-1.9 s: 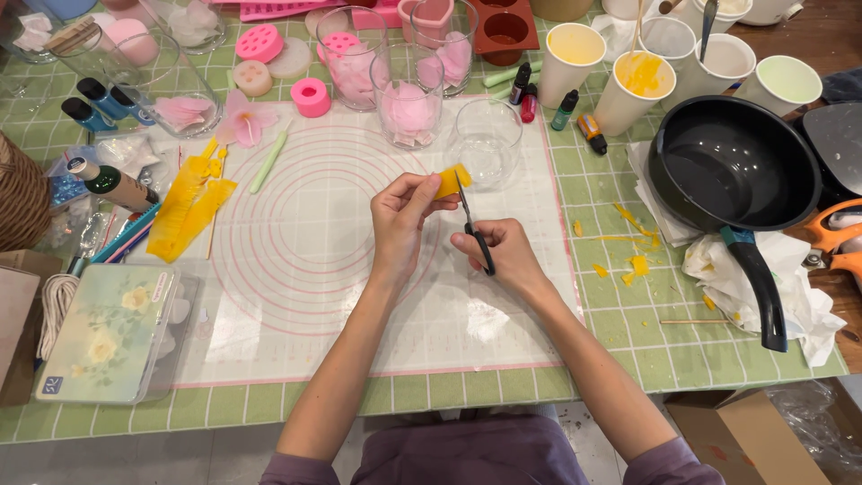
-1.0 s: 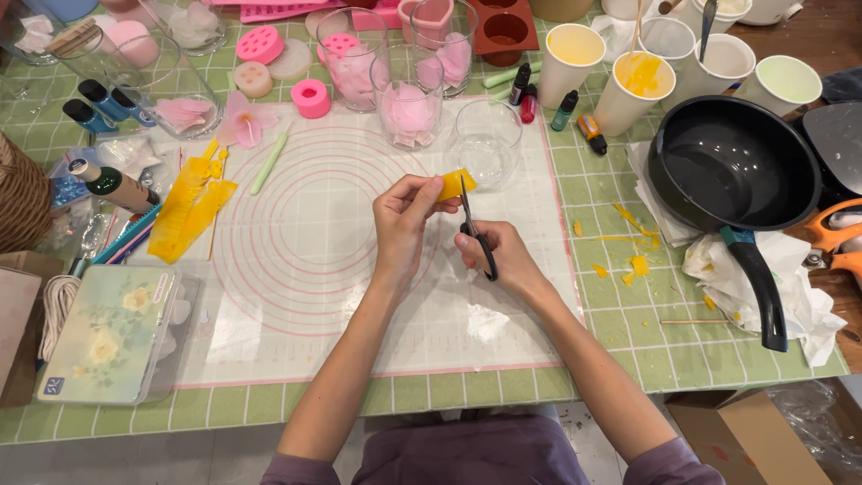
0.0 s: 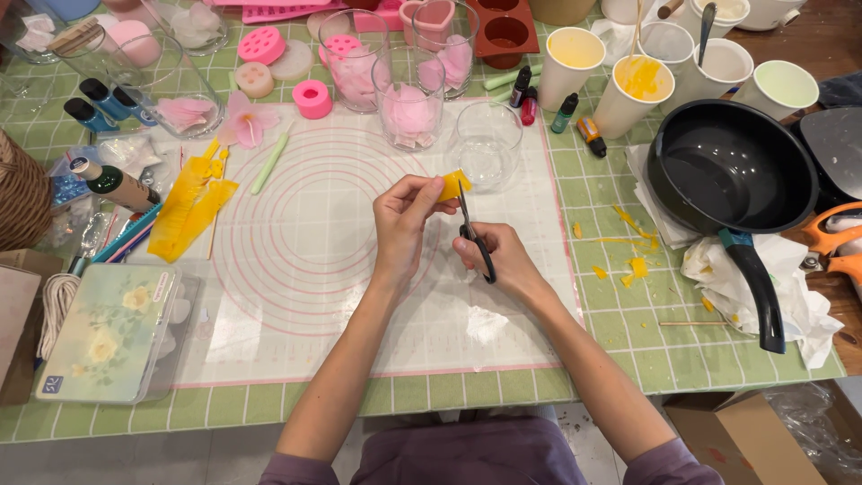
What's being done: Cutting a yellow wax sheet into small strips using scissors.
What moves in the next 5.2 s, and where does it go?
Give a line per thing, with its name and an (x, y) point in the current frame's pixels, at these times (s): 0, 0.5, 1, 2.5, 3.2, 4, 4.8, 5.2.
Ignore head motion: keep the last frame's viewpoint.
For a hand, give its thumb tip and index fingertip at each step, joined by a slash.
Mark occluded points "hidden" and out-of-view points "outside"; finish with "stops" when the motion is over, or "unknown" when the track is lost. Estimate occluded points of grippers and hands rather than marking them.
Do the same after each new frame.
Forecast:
right hand: (454, 242)/(472, 260) (455, 241)/(477, 261) (454, 240)/(475, 261) (451, 242)/(477, 258) (453, 241)/(470, 259) (451, 243)/(481, 264) (440, 259)/(481, 258) (447, 250)/(474, 254)

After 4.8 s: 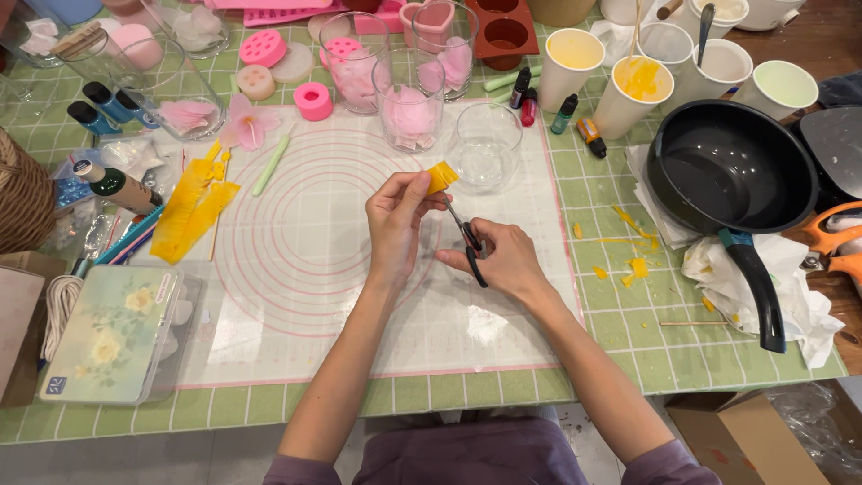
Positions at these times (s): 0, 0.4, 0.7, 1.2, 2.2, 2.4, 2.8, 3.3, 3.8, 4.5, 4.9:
small yellow wax sheet: (440, 178) (454, 185) (456, 186) (454, 185) (454, 185) (454, 188) (439, 171) (628, 179) (722, 193) (694, 188) (692, 190)
black-handled scissors: (466, 238) (471, 235) (471, 233) (471, 232) (471, 231) (471, 235) (481, 231) (619, 277) (674, 283) (679, 277) (667, 268)
left hand: (421, 177)/(432, 178) (436, 185)/(446, 187) (439, 185)/(448, 188) (436, 184)/(445, 186) (437, 184)/(447, 187) (437, 185)/(446, 188) (422, 172)/(433, 179) (609, 172)/(609, 181) (711, 189)/(703, 196) (677, 175)/(675, 188) (673, 173)/(675, 188)
right hand: (440, 260)/(481, 258) (447, 251)/(474, 255) (447, 246)/(476, 257) (449, 245)/(481, 259) (447, 245)/(491, 261) (445, 249)/(484, 259) (458, 264)/(501, 227) (580, 295)/(629, 295) (634, 292)/(683, 309) (646, 277)/(666, 289) (649, 267)/(641, 287)

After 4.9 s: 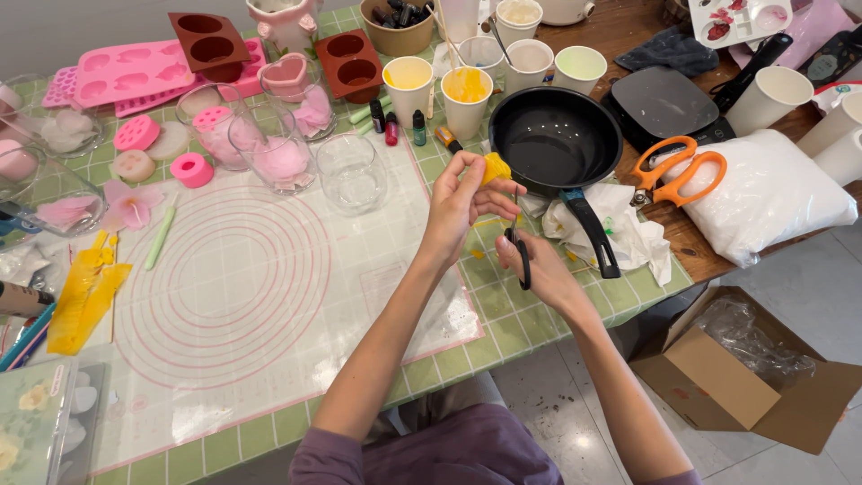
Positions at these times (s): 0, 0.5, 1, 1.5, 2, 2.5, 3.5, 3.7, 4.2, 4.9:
small yellow wax sheet: (494, 168) (496, 176) (496, 185) (469, 179) (443, 175) (345, 206) (323, 215) stops
black-handled scissors: (517, 238) (516, 236) (514, 232) (540, 199) (472, 252) (384, 260) (360, 260) stops
left hand: (473, 158)/(484, 171) (481, 168)/(491, 177) (483, 181)/(488, 188) (453, 169)/(462, 180) (427, 181)/(436, 188) (335, 215)/(347, 218) (314, 224)/(322, 230) stops
right hand: (498, 241)/(508, 261) (503, 234)/(506, 259) (503, 225)/(502, 263) (509, 204)/(508, 197) (464, 257)/(466, 284) (374, 269)/(391, 288) (345, 274)/(381, 291) stops

